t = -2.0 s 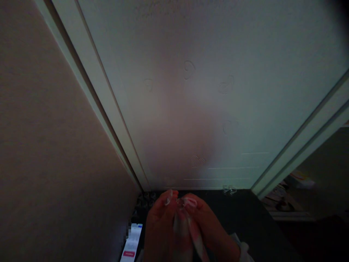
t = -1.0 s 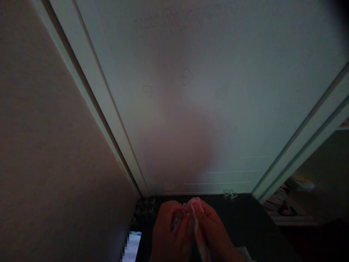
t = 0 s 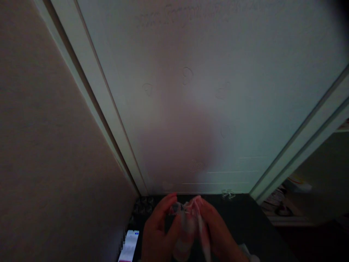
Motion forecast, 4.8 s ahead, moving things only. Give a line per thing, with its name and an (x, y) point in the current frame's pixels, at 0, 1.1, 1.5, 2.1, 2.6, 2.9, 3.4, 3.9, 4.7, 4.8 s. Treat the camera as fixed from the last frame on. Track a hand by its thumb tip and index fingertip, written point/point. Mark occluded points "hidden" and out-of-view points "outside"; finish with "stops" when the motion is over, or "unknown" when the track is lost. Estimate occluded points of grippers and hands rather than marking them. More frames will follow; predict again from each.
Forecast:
pink and white checked cloth: (193, 224) (189, 236) (193, 217) (185, 215) (190, 222) (192, 221) (195, 219) (193, 222) (192, 227) (190, 227)
small clear stemmed glass: (179, 208) (178, 206) (177, 204) (171, 215) (172, 224) (175, 222) (174, 222) (177, 225) (175, 223) (174, 222)
left hand: (176, 215)/(175, 199) (181, 212)/(181, 205) (179, 213)/(178, 204) (180, 210)/(180, 207) (184, 221)/(184, 217) (185, 227)/(187, 220) (185, 225)/(187, 216) (183, 229)/(187, 221) (182, 226)/(186, 220) (181, 225)/(184, 218)
right hand: (196, 201)/(190, 210) (182, 218)/(181, 227) (198, 193)/(193, 197) (187, 219)/(180, 204) (187, 230)/(178, 222) (188, 230)/(184, 229) (188, 226)/(179, 219) (187, 229)/(181, 229) (189, 222)/(179, 222) (188, 222)/(180, 230)

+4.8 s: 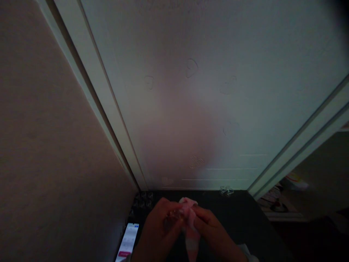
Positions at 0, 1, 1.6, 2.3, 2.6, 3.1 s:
pink and white checked cloth: (190, 222) (191, 215) (190, 214) (191, 221) (193, 223) (194, 226)
small clear stemmed glass: (174, 216) (178, 213) (179, 213) (179, 216) (180, 216) (181, 220)
left hand: (181, 219)/(185, 213) (183, 218)/(183, 197) (184, 217)/(186, 200) (187, 220)/(186, 210) (189, 221)/(186, 211) (189, 225)/(188, 213)
right hand: (189, 217)/(180, 224) (192, 207)/(182, 205) (188, 207)/(182, 212) (188, 210)/(182, 218) (193, 212)/(185, 225) (193, 217)/(185, 226)

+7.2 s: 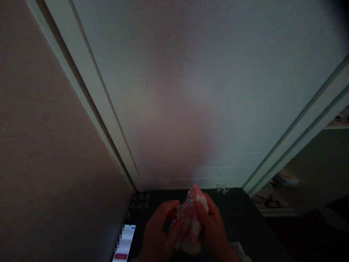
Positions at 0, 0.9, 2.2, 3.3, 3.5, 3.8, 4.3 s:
pink and white checked cloth: (193, 217) (192, 217) (190, 216) (185, 231) (185, 234) (186, 231) (190, 232)
small clear stemmed glass: (183, 212) (182, 216) (182, 217) (173, 217) (173, 218) (174, 214) (169, 209)
left hand: (180, 220)/(177, 205) (177, 211)/(177, 229) (179, 213)/(182, 225) (176, 212)/(180, 210) (176, 215)/(180, 212) (176, 215)/(179, 208) (176, 214)/(172, 222)
right hand: (194, 202)/(189, 192) (190, 210)/(186, 200) (187, 210)/(183, 204) (182, 218)/(175, 211) (183, 221)/(176, 214) (192, 212)/(181, 204) (193, 206)/(182, 201)

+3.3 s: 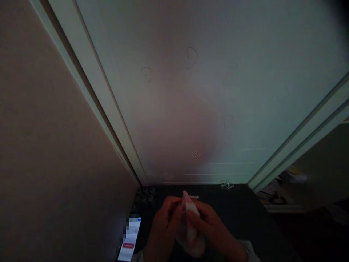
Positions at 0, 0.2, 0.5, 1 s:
small clear stemmed glass: (179, 211) (179, 212) (179, 208) (175, 204)
left hand: (182, 207)/(185, 205) (182, 209)/(185, 207) (182, 210)/(185, 203) (182, 208)/(177, 216)
right hand: (187, 212)/(180, 205) (189, 216)/(181, 209) (198, 208)/(186, 199) (199, 202)/(187, 196)

